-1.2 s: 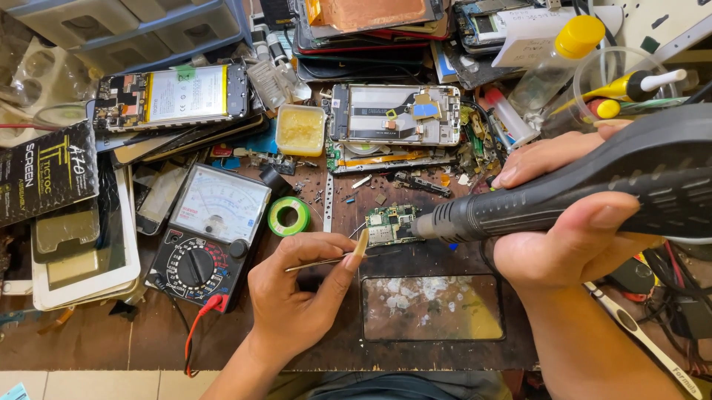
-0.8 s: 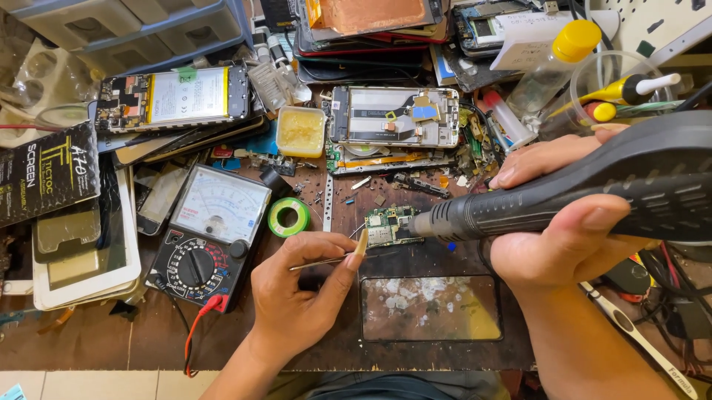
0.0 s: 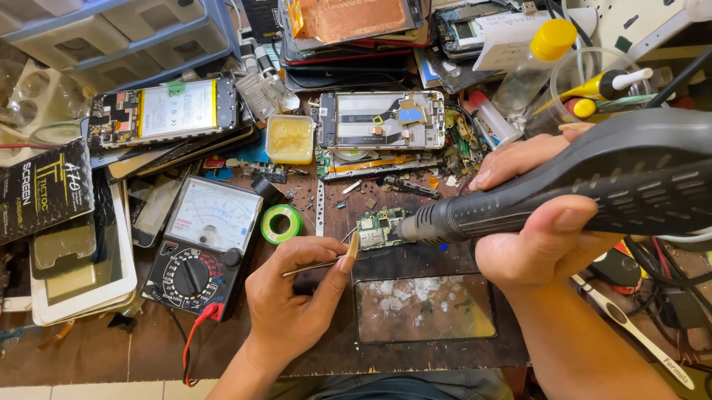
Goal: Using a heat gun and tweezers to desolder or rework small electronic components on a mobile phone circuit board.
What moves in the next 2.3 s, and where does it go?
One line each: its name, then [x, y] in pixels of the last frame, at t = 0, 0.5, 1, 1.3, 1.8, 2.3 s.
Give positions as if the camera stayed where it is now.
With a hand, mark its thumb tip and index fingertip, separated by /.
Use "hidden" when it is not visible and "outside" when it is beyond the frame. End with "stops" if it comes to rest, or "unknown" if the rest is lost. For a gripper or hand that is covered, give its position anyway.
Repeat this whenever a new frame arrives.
right hand: [577, 200]/[503, 190] [567, 200]/[526, 168] [575, 196]/[543, 155] [572, 195]/[502, 188] [572, 197]/[499, 189] [576, 197]/[491, 189]

